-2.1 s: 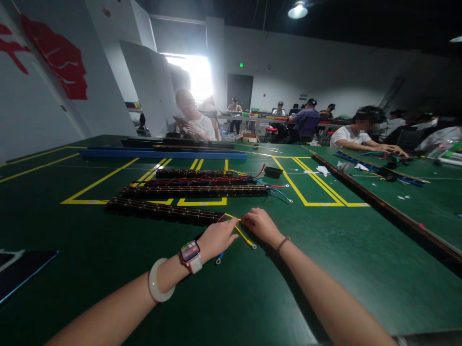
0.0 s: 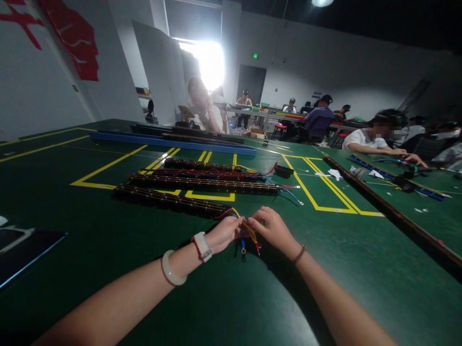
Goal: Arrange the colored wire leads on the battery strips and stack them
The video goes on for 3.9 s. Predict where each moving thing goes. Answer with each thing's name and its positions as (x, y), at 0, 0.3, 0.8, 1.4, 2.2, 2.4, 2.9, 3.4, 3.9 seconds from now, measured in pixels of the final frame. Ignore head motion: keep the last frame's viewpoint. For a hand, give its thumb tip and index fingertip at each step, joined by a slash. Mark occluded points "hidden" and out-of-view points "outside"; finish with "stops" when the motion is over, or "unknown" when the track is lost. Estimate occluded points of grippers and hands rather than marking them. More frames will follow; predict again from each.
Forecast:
right hand: (249, 221)/(253, 227) (246, 233)/(256, 239) (251, 228)/(259, 237) (255, 217)/(263, 223) (248, 229)/(242, 226) (247, 220)/(241, 217) (214, 203)/(214, 203) (218, 205)/(216, 197) (251, 215)/(251, 214)

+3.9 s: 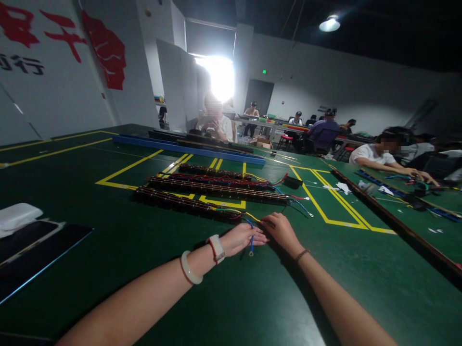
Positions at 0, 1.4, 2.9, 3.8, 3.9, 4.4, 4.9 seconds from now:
black battery strip with yellow, blue and red leads: (186, 205) (194, 204) (192, 199) stops
left hand: (261, 232)/(262, 233) (246, 235)/(238, 239) (256, 234)/(249, 237) (256, 235)/(254, 231) (257, 234)/(258, 234) (260, 223)/(261, 230) (257, 223)/(261, 228)
right hand: (263, 223)/(262, 222) (262, 226)/(262, 226) (256, 234)/(259, 228) (264, 227)/(257, 227) (264, 228)/(258, 229) (256, 239)/(250, 233) (262, 237)/(265, 237)

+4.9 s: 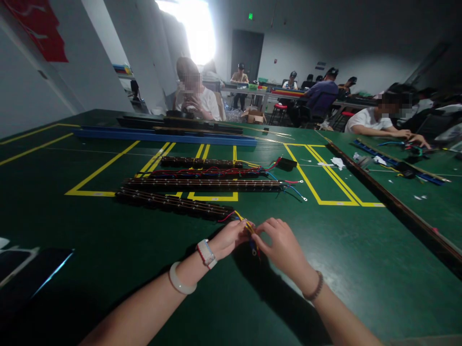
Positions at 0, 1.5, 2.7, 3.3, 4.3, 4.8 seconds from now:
left hand: (249, 220)/(253, 225) (248, 221)/(251, 229) (247, 223)/(251, 225) (250, 225)/(253, 224) (236, 229)/(234, 233) (229, 218)/(230, 219)
right hand: (254, 237)/(257, 235) (269, 210)/(268, 213) (230, 213)/(228, 211) (223, 209)/(221, 202) (260, 216)/(258, 215) (259, 217)/(258, 216)

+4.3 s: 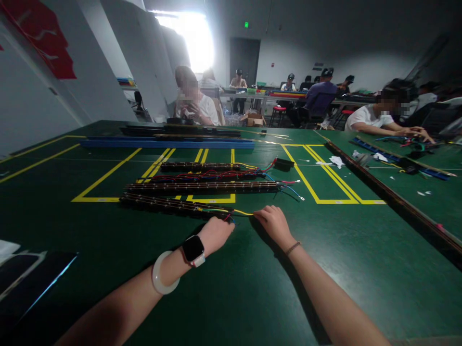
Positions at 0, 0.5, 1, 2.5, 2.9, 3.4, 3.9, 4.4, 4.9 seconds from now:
left hand: (232, 230)/(231, 233) (224, 218)/(226, 220) (232, 210)/(235, 209) (251, 216)/(253, 225) (249, 218)/(251, 224) (246, 219)/(248, 223) (244, 218)/(248, 223) stops
right hand: (256, 216)/(255, 216) (256, 217)/(255, 217) (256, 217)/(255, 218) (250, 229)/(245, 225) (248, 228)/(245, 225) (251, 240)/(255, 246) (263, 214)/(270, 220) (260, 213)/(266, 214) (245, 233)/(239, 231)

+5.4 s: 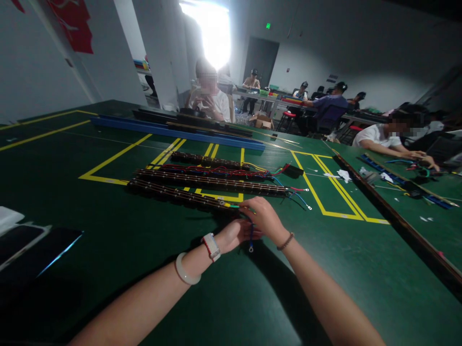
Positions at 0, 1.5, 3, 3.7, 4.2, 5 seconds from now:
black battery strip with yellow, blue and red leads: (184, 196) (187, 198) (181, 196) (187, 191) (185, 191) (198, 197)
long black battery strip with red and blue leads: (212, 183) (212, 183) (212, 183) (208, 185) (207, 186) (217, 196)
black battery strip with red wiring: (216, 171) (216, 171) (216, 171) (216, 171) (209, 175) (220, 185)
short black battery strip with yellow lead: (210, 161) (210, 161) (210, 161) (206, 162) (205, 163) (213, 172)
left hand: (252, 223)/(256, 225) (250, 230)/(246, 233) (198, 207)/(197, 183) (198, 197)/(199, 176) (198, 197)/(199, 176) (201, 205)/(205, 181)
right hand: (241, 210)/(239, 208) (266, 218)/(264, 217) (241, 192)/(241, 192) (237, 171)/(237, 165) (224, 165)/(231, 164) (228, 178)/(239, 179)

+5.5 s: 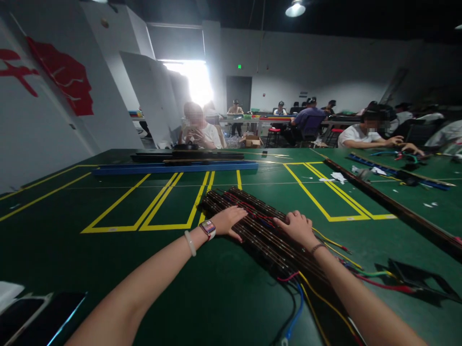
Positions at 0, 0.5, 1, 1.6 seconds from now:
black battery strip with yellow, blue and red leads: (242, 240) (283, 246) (279, 236) (310, 231)
long black battery strip with red and blue leads: (260, 240) (293, 237) (289, 227) (320, 228)
black battery strip with red wiring: (261, 226) (291, 222) (288, 216) (319, 218)
short black battery strip with yellow lead: (257, 205) (270, 203) (284, 200) (312, 201)
left hand: (240, 244)/(247, 215) (274, 238)/(276, 215) (154, 287)/(153, 266) (85, 325)/(55, 312)

